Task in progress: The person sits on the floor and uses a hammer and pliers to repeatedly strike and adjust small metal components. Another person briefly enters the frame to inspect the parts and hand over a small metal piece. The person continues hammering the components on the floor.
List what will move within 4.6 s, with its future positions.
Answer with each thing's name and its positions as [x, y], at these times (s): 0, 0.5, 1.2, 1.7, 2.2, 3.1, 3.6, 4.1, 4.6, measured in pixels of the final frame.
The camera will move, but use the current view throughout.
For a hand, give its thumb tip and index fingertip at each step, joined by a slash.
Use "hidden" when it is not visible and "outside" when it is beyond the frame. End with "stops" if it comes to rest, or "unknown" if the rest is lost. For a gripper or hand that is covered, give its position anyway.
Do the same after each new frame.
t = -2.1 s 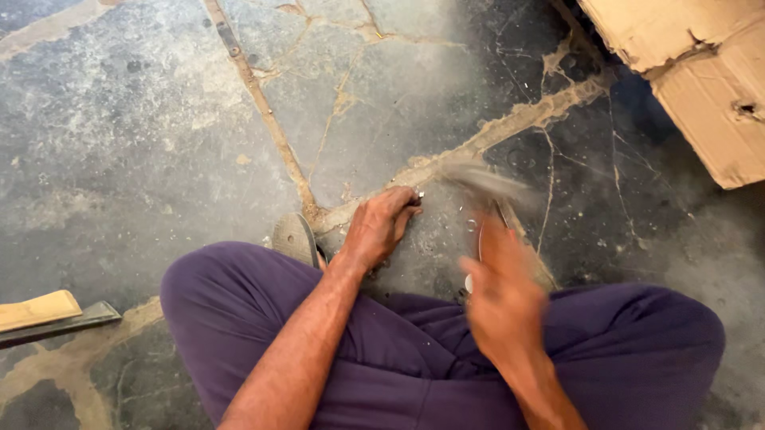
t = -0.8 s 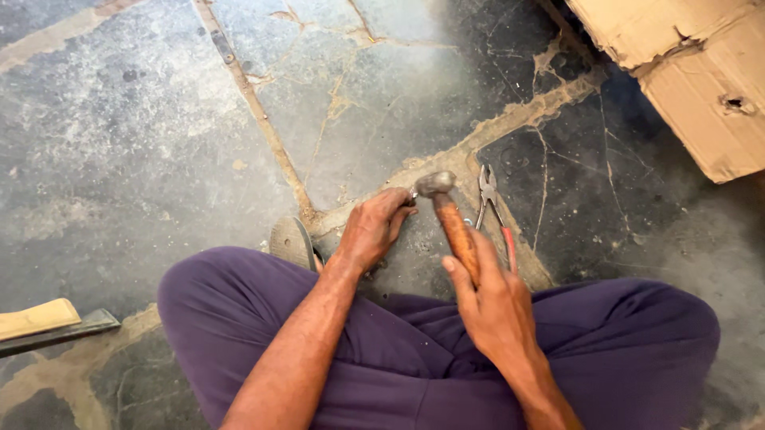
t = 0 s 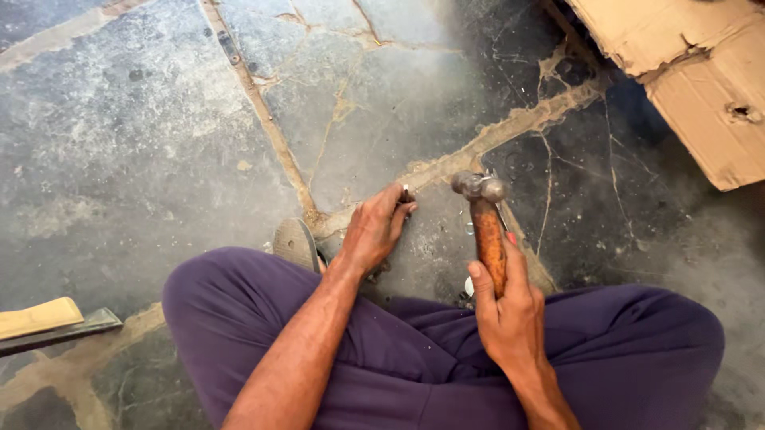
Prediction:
ball-peen hammer with wooden handle: [489, 236] [488, 239] [484, 238] [481, 239] [453, 234] [458, 240] [486, 236] [478, 237] [456, 238]
thin metal rod punch: [405, 189] [411, 195] [417, 198] [420, 201] [414, 200] [407, 195] [406, 190] [418, 200] [416, 204]
right hand: [476, 265]/[505, 233] [475, 264]/[503, 230] [474, 264]/[496, 235] [471, 265]/[493, 237] [448, 271]/[469, 235] [455, 272]/[475, 239] [476, 263]/[500, 230] [468, 263]/[492, 229] [455, 270]/[475, 236]

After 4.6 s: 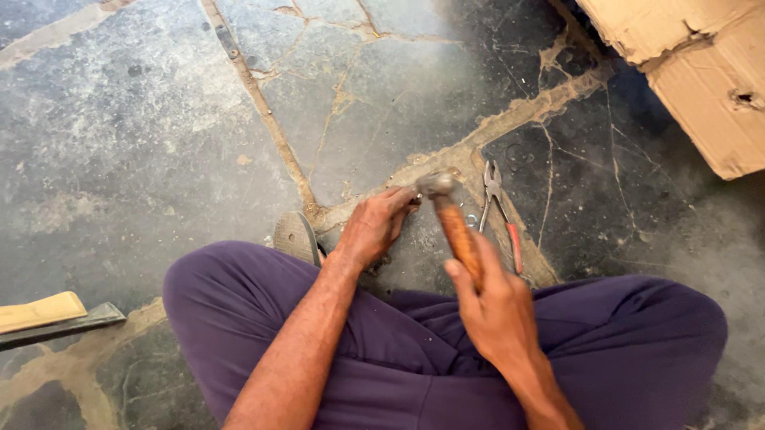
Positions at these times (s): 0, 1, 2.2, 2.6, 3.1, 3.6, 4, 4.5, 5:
ball-peen hammer with wooden handle: [457, 231] [477, 232] [470, 233] [487, 239] [484, 239] [476, 240] [454, 231] [449, 234] [478, 235]
right hand: [455, 263]/[476, 228] [471, 260]/[486, 238] [465, 264]/[481, 240] [475, 268]/[498, 239] [473, 265]/[492, 238] [467, 268]/[488, 238] [452, 262]/[471, 235] [443, 267]/[462, 241] [467, 260]/[486, 233]

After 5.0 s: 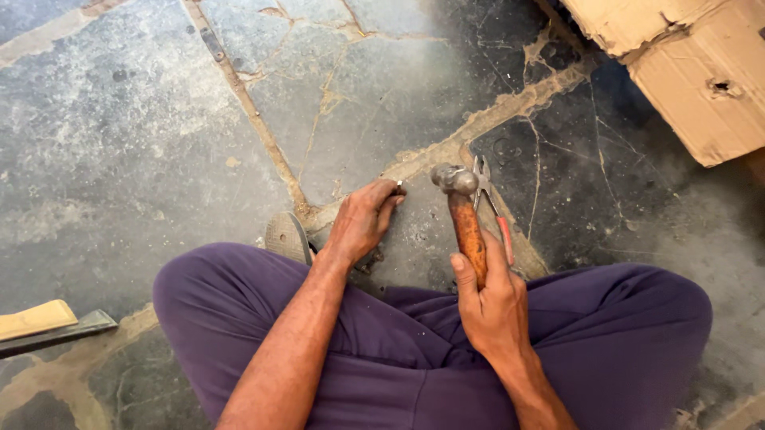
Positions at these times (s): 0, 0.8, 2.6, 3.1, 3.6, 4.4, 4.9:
ball-peen hammer with wooden handle: [467, 229] [436, 226] hidden hidden [507, 239] [502, 256] [502, 257]
thin metal rod punch: [398, 184] hidden hidden hidden [211, 256] [373, 169] [375, 186]
right hand: [457, 254]/[475, 227] [437, 259]/[452, 233] unknown

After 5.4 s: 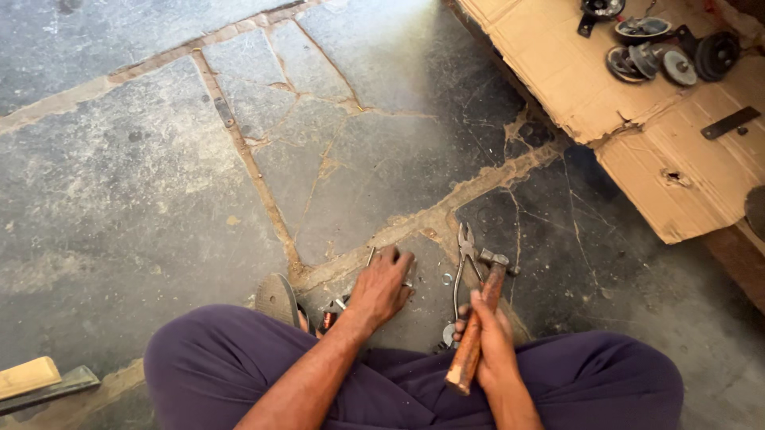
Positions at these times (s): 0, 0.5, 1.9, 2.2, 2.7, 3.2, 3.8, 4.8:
ball-peen hammer with wooden handle: [480, 313] [459, 299] stops
thin metal rod punch: [371, 257] [371, 257] [371, 257] [371, 257] [371, 257] [371, 257] [332, 268] [398, 300]
square metal housing with round hole: [406, 279] [418, 265] [434, 271] [435, 277] [435, 283] [417, 272] [352, 244] [391, 274]
left hand: [416, 290]/[411, 252] [399, 275]/[409, 250] [428, 284]/[429, 253] [426, 285]/[429, 261] [433, 302]/[439, 268] [422, 281]/[422, 247] [364, 252]/[358, 228] [390, 287]/[392, 257]
right hand: [476, 296]/[472, 295] [449, 300]/[466, 276] [455, 302]/[455, 290] [451, 304]/[453, 289] [451, 300]/[444, 301] [449, 300]/[443, 299] [373, 265]/[389, 232] [408, 285]/[415, 277]

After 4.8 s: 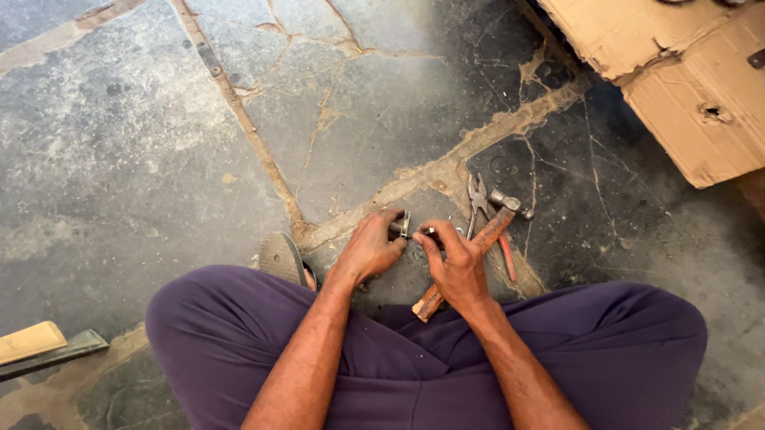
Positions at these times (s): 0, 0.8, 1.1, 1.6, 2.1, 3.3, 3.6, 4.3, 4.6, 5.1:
ball-peen hammer with wooden handle: [476, 248] [476, 248] [462, 262] [477, 248] [510, 248] [452, 261] [443, 271] [489, 281] [513, 283] [448, 263]
thin metal rod punch: [427, 233] [421, 231] [414, 225] [414, 221] [420, 230] [420, 233] [418, 230] [412, 220] [417, 226] [413, 227]
left hand: [399, 241]/[400, 211] [410, 239]/[423, 218] [413, 237]/[420, 229] [415, 235]/[419, 225] [412, 238]/[418, 230] [401, 239]/[409, 235] [401, 242]/[409, 228] [410, 229]/[418, 221] [408, 234]/[414, 225] [401, 234]/[410, 226]
right hand: [419, 236]/[426, 228] [412, 237]/[416, 227] [465, 224]/[485, 213] [469, 233]/[518, 207] [508, 217]/[508, 207] [442, 280]/[462, 227] [436, 297]/[454, 244] [499, 255]/[474, 231] [531, 255]/[504, 234] [442, 282]/[461, 236]

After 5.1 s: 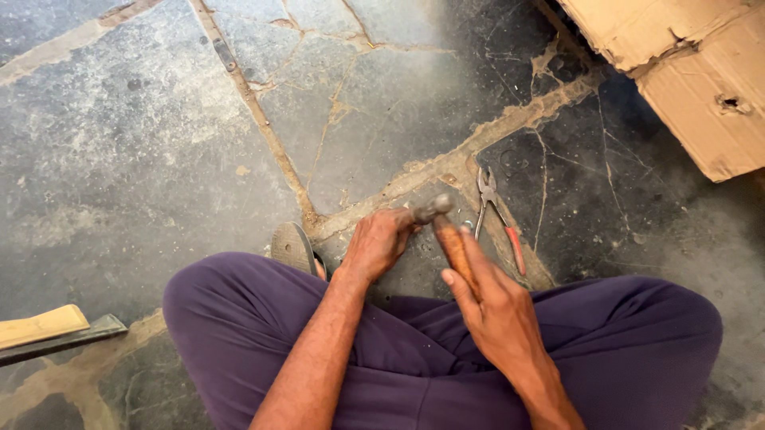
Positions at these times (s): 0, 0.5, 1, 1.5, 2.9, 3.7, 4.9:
ball-peen hammer with wooden handle: [457, 254] [465, 255] [464, 256] [453, 255] [487, 255] [473, 257] [501, 269]
thin metal rod punch: [424, 215] [422, 215] [423, 211] hidden [409, 207] [418, 217] [411, 208]
right hand: [451, 273]/[470, 228] [457, 276]/[482, 228] [456, 276]/[483, 228] [447, 275]/[468, 229] [472, 271]/[505, 224] [458, 277]/[484, 229] [479, 277]/[522, 229]

